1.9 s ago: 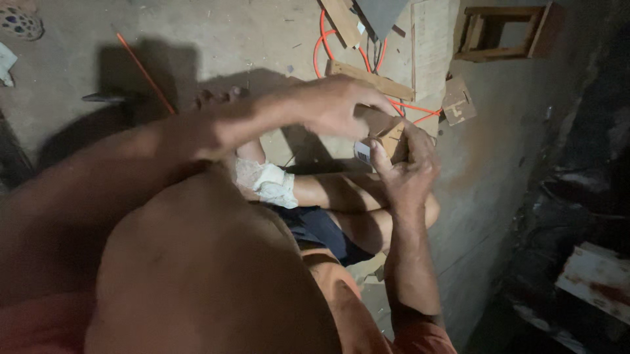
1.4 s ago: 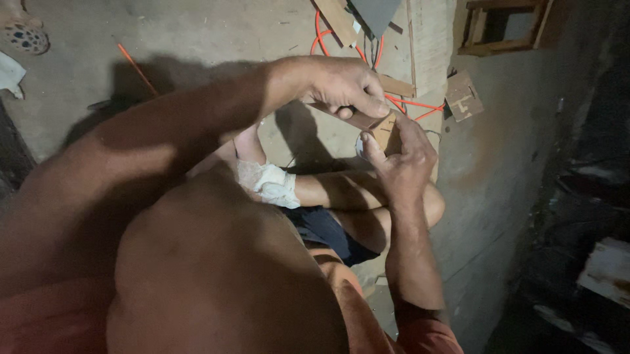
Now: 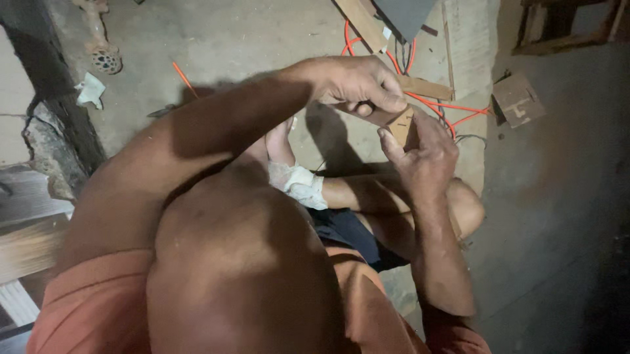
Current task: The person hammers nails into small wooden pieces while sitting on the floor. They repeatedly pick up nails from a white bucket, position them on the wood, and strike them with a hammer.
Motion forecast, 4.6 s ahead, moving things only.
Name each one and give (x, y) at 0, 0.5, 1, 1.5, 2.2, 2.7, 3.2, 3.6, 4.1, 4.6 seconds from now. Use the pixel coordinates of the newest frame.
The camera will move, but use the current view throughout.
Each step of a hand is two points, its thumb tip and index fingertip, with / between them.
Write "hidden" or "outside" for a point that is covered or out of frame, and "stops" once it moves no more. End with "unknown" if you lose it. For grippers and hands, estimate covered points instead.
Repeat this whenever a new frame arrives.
hammer with worn wooden handle: (165, 110) (146, 112) (129, 113) (168, 130) (385, 105) (368, 103) (399, 86) (366, 69) (412, 16) (272, 96)
light yellow wooden slat: (404, 131) (415, 120) (422, 104) (394, 118) (419, 188) (407, 188) (411, 188) (414, 189) (410, 187) (420, 187)
brown wooden slat: (366, 112) (361, 101) (363, 91) (351, 99) (347, 116) (334, 120) (340, 120) (343, 123) (337, 119) (353, 118)
left hand: (403, 107)/(395, 117) (358, 69)/(358, 61) (113, 107)/(110, 100) (264, 132)/(254, 111) (327, 139)/(328, 105) (290, 134)/(312, 77) (313, 132)/(342, 73) (278, 132)/(304, 69) (320, 128)/(352, 78) (294, 123)/(327, 77)
right hand: (382, 131)/(411, 106) (396, 127)/(418, 119) (403, 119)/(413, 114) (379, 122)/(402, 103) (360, 125)/(390, 98) (353, 125)/(373, 106) (357, 124)/(378, 100) (363, 125)/(386, 96) (357, 118)/(378, 92) (369, 128)/(395, 102)

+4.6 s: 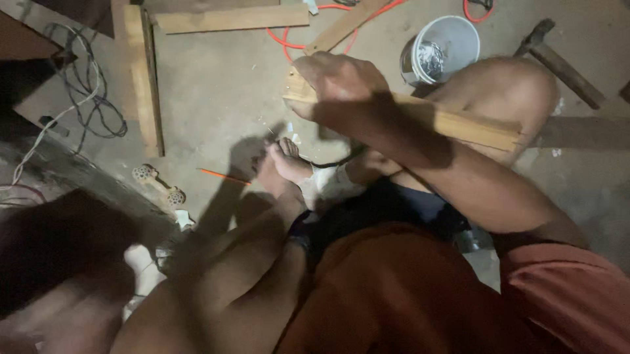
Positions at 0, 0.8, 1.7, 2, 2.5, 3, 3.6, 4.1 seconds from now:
hammer with worn wooden handle: (59, 256) (135, 127) (206, 80) outside (305, 3) (222, 72) (220, 104) (205, 109)
light yellow wooden slat: (408, 112) (414, 111) (425, 110) (332, 78) (336, 97) (413, 109) (402, 93) (400, 92)
brown wooden slat: (282, 118) (278, 116) (283, 97) (301, 91) (303, 104) (278, 102) (281, 113) (279, 114)
left hand: (177, 202)/(162, 159) (163, 201)/(134, 180) (236, 145)/(211, 112) (301, 72)/(289, 50) (317, 82)/(314, 61) (218, 142)/(195, 98) (192, 165)/(175, 118) (184, 175)/(163, 116)
right hand: (308, 107)/(301, 69) (311, 110)/(298, 87) (308, 101)/(307, 62) (323, 98)/(315, 60) (324, 112)/(319, 71) (311, 114)/(320, 85) (307, 101)/(309, 71) (301, 101)/(302, 69)

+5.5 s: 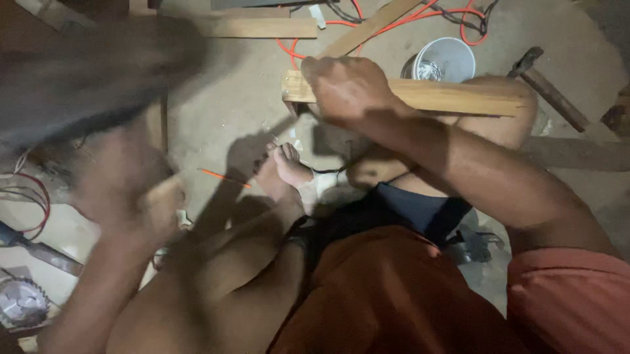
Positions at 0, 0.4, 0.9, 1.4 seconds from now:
hammer with worn wooden handle: (118, 113) (212, 105) (221, 94) (213, 160)
light yellow wooden slat: (406, 94) (407, 94) (408, 91) (386, 31)
brown wooden slat: (294, 112) (296, 111) (299, 110) (246, 51)
left hand: (188, 167)/(153, 109) (198, 166)/(165, 119) (205, 157)/(189, 112) (218, 175)/(220, 174)
right hand: (320, 99)/(318, 76) (323, 98)/(319, 76) (322, 94)/(323, 72) outside

